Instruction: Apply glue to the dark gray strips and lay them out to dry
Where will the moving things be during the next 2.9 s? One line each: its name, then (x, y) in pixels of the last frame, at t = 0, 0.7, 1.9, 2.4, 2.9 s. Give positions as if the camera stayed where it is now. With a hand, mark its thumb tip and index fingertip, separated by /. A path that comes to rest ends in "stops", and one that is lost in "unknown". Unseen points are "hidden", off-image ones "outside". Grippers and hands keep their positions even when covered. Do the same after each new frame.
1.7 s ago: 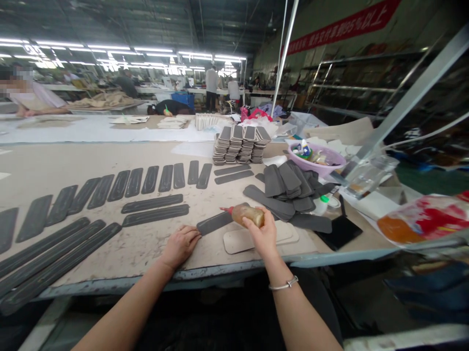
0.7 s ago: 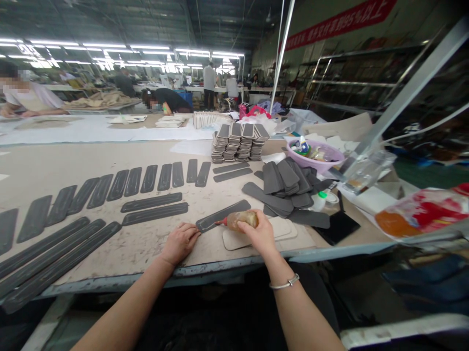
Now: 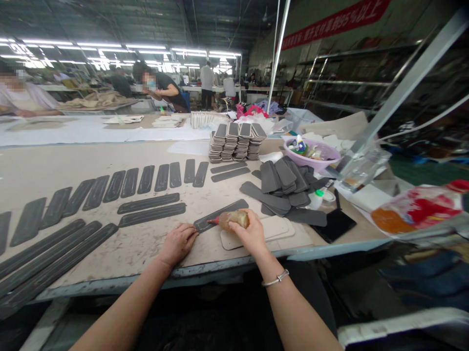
glue squeeze bottle with red nozzle: (233, 219) (264, 208) (268, 209) (266, 210) (263, 211)
right hand: (233, 223)/(240, 212) (263, 209)/(274, 203) (266, 210)/(276, 203) (265, 212)/(274, 204) (262, 213)/(270, 205)

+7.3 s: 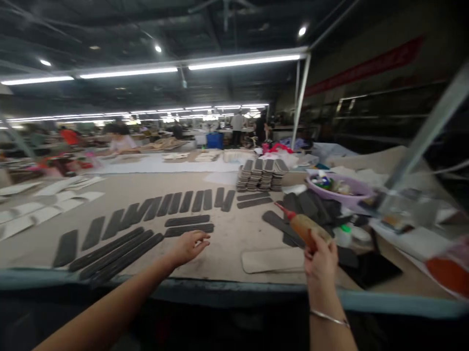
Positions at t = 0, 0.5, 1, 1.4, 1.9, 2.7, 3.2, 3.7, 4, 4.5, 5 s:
glue squeeze bottle with red nozzle: (307, 230) (319, 228) (312, 229) (311, 230) (274, 233) (239, 241) (266, 235) (266, 233) (242, 239) (246, 244) (280, 237)
dark gray strip: (282, 224) (290, 224) (284, 223) (282, 226) (245, 232) (241, 230) (240, 232) (238, 232) (240, 230) stops
left hand: (206, 243)/(209, 240) (269, 224)/(272, 223) (271, 227)/(271, 226) (260, 235)/(258, 232) (228, 244)/(226, 245) (220, 247)/(222, 248) stops
right hand: (315, 232)/(322, 237) (329, 233)/(334, 236) (315, 231)/(322, 232) (312, 230)/(321, 231) (278, 235)/(286, 230) (240, 245)/(246, 235) (265, 239)/(273, 232) (265, 237)/(274, 230) (243, 244)/(250, 234) (246, 248)/(253, 239) (278, 239)/(287, 233)

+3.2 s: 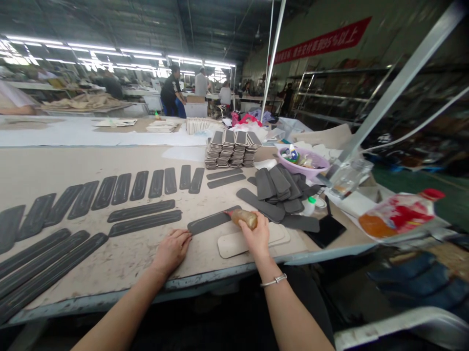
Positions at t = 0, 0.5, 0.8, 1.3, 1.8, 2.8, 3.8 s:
glue squeeze bottle with red nozzle: (244, 217) (244, 216) (217, 227) (222, 232) (259, 218) (258, 214) (264, 216)
right hand: (243, 222)/(251, 213) (243, 220)/(252, 211) (219, 232)/(226, 219) (223, 236)/(230, 224) (257, 221)/(266, 213) (258, 216)/(268, 209) (264, 218)/(273, 211)

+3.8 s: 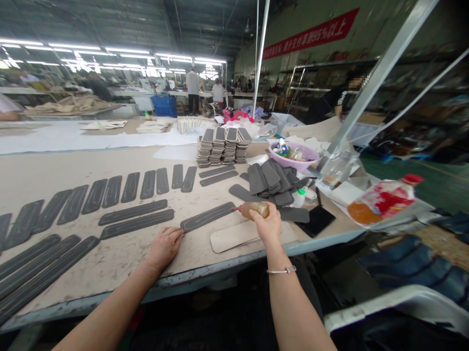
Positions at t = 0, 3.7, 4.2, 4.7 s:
glue squeeze bottle with red nozzle: (254, 210) hidden (244, 211) (290, 199)

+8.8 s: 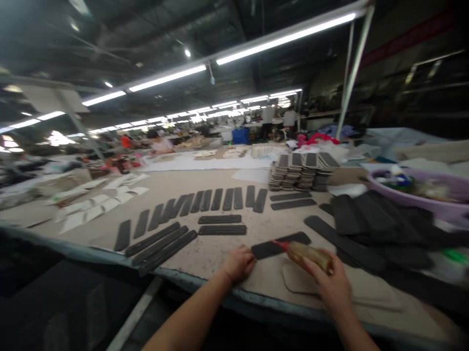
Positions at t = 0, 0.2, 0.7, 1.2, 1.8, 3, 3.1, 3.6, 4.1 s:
glue squeeze bottle with red nozzle: hidden (314, 270) (298, 269) (318, 266) (348, 262) (297, 270) (299, 270) (302, 274) (316, 274)
dark gray strip: (279, 246) (290, 254) (291, 252) (289, 253) (290, 254) (288, 252) (290, 253) (292, 253) (288, 253)

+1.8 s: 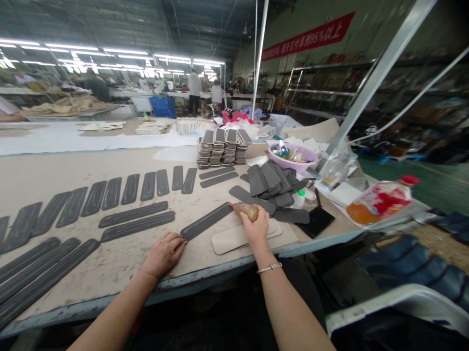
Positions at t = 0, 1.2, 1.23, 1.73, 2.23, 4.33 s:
glue squeeze bottle with red nozzle: (245, 211) (211, 233) (212, 232) (215, 234) (225, 229) (252, 209)
right hand: (244, 214)/(253, 206) (210, 241)/(219, 224) (210, 241)/(219, 224) (213, 240)/(219, 225) (223, 235)/(231, 222) (252, 211)/(262, 204)

